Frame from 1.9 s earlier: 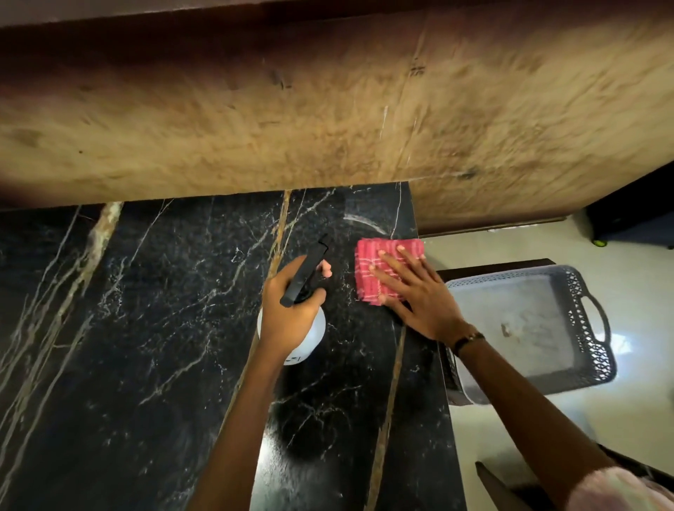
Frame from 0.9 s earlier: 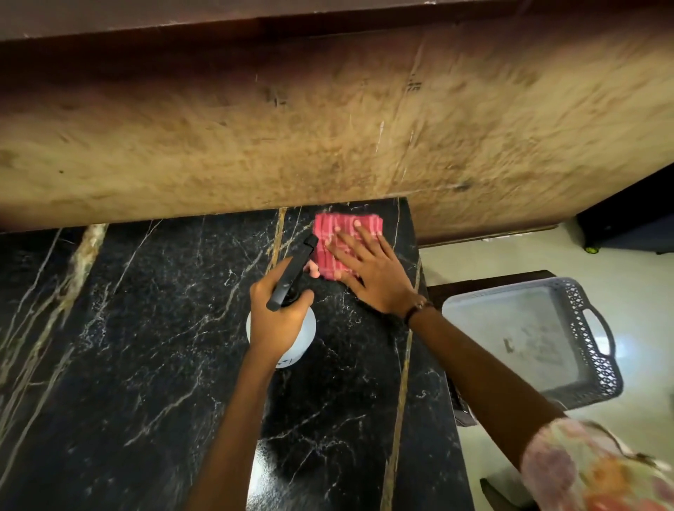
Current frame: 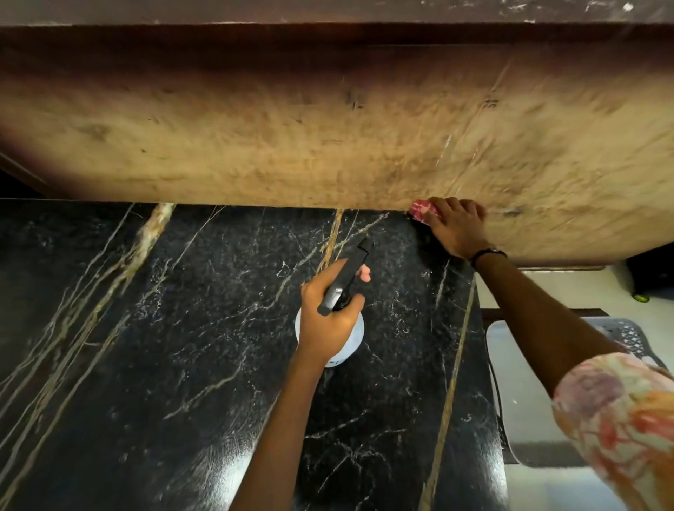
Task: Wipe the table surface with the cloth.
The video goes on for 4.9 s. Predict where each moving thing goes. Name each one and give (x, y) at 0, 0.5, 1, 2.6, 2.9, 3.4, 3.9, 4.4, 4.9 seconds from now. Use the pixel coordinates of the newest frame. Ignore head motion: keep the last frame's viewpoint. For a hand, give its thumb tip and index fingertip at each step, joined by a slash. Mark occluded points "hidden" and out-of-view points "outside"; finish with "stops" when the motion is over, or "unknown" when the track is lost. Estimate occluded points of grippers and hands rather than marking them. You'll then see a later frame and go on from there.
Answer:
red checked cloth: (430, 211) (384, 212) (214, 209) (30, 204) (235, 209) (346, 214) (474, 252) (477, 245) (492, 330)
white spray bottle with black trigger: (336, 313) (321, 313) (120, 326) outside outside (220, 351) (419, 369) (488, 393) (508, 405)
left hand: (356, 293)/(369, 276) (339, 292)/(351, 275) (141, 307)/(137, 309) (81, 311)/(81, 307) (14, 314)/(15, 290) (234, 333)/(243, 306) (424, 353)/(438, 337) (496, 389)/(488, 393) (506, 393)/(528, 400)
right hand: (428, 214)/(433, 200) (377, 234)/(377, 206) (202, 220)/(213, 197) (36, 224)/(25, 201) (236, 218)/(238, 195) (345, 227)/(345, 204) (473, 278)/(477, 249) (472, 261)/(475, 238) (484, 356)/(488, 327)

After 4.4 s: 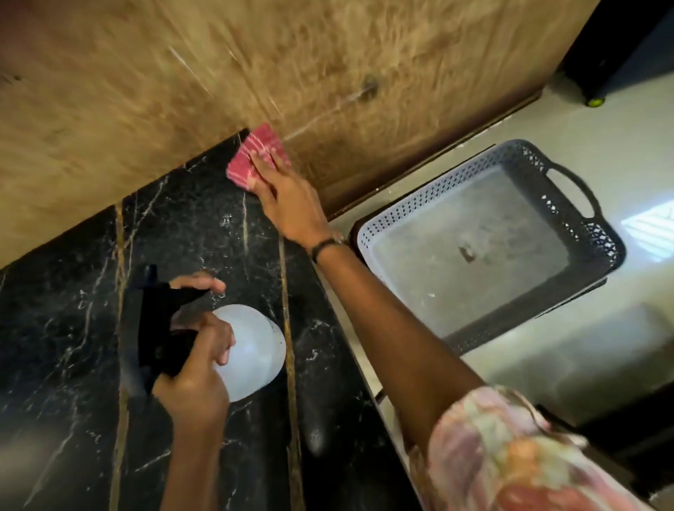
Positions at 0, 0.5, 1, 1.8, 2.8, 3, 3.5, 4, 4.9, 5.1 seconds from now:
red checked cloth: (257, 157) (297, 247) (302, 263) (394, 475) outside outside outside outside outside outside
white spray bottle with black trigger: (211, 341) (228, 346) (255, 418) outside outside outside outside outside outside outside
left hand: (212, 334)/(228, 339) (238, 329)/(248, 328) (265, 403)/(263, 418) outside outside outside outside outside outside outside
right hand: (258, 179)/(255, 151) (298, 281)/(295, 245) (303, 298)/(299, 260) outside/(391, 470) outside outside outside outside outside outside

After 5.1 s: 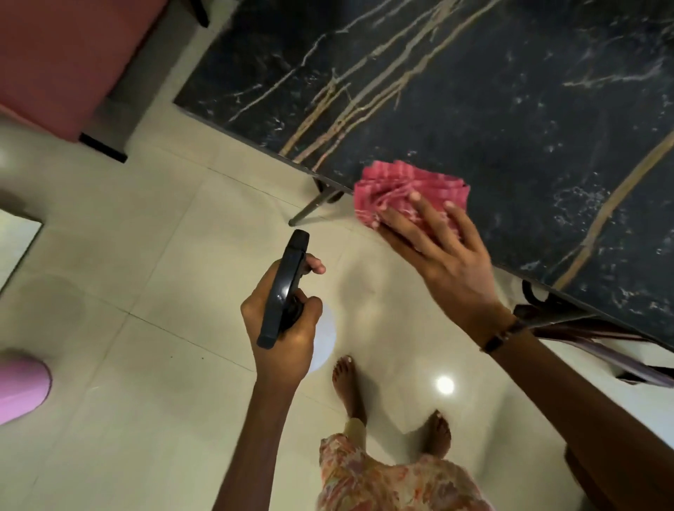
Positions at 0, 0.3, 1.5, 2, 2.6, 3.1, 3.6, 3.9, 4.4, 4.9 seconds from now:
red checked cloth: (409, 197) (299, 144) (174, 19) outside outside outside outside outside outside outside
white spray bottle with black trigger: (297, 313) (248, 294) (75, 76) (86, 2) outside outside outside outside outside outside
left hand: (308, 297)/(319, 268) (260, 282)/(266, 251) (94, 69)/(93, 51) unknown
right hand: (429, 239)/(382, 215) (326, 199)/(280, 165) (164, 77)/(180, 75) (202, 3)/(226, 26) outside outside outside outside outside outside

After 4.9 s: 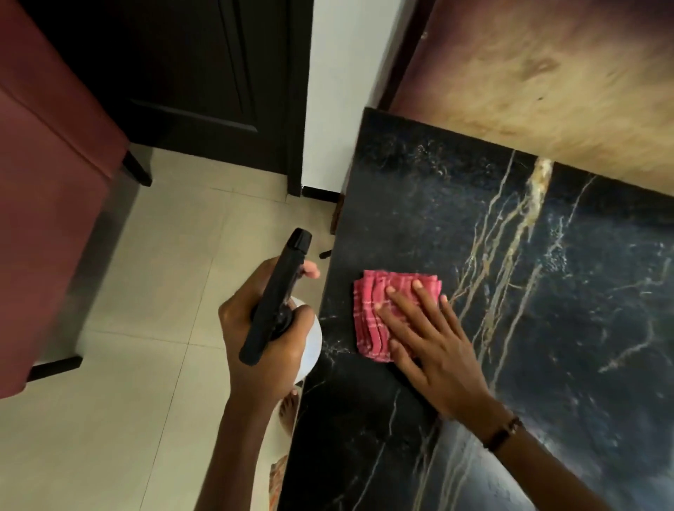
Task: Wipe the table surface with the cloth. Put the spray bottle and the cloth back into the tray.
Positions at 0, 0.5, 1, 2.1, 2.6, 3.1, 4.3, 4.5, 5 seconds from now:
red checked cloth: (392, 312) (376, 246) (406, 353) (371, 429) (402, 479) (389, 483) stops
white spray bottle with black trigger: (279, 319) (343, 414) outside outside outside outside outside outside outside
left hand: (304, 297)/(316, 273) (371, 403)/(378, 407) outside outside outside outside outside outside outside
right hand: (392, 339)/(380, 301) (386, 285)/(383, 250) (442, 417)/(427, 374) outside/(374, 477) outside outside outside outside outside

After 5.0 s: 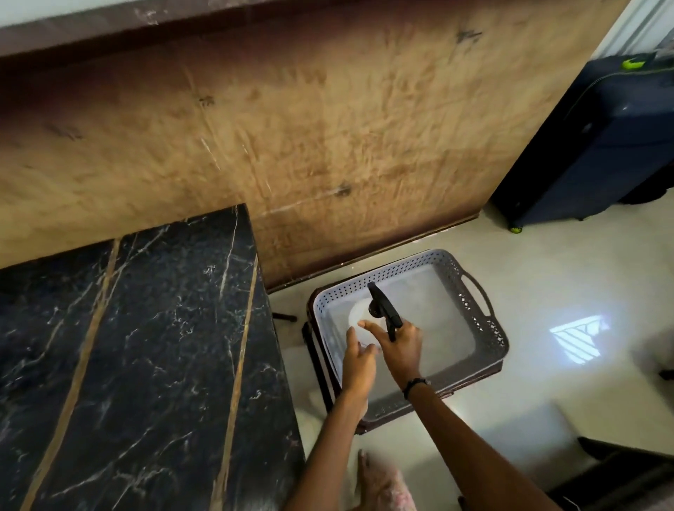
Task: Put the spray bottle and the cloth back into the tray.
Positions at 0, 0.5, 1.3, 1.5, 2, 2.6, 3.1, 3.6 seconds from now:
red checked cloth: outside outside outside outside outside outside outside (374, 392)
left hand: (373, 345)/(353, 323) (365, 349)/(348, 329) outside outside outside outside outside (353, 412)/(322, 400)
right hand: (362, 323)/(374, 323) (365, 343)/(376, 317) outside outside outside outside outside (392, 391)/(385, 353)

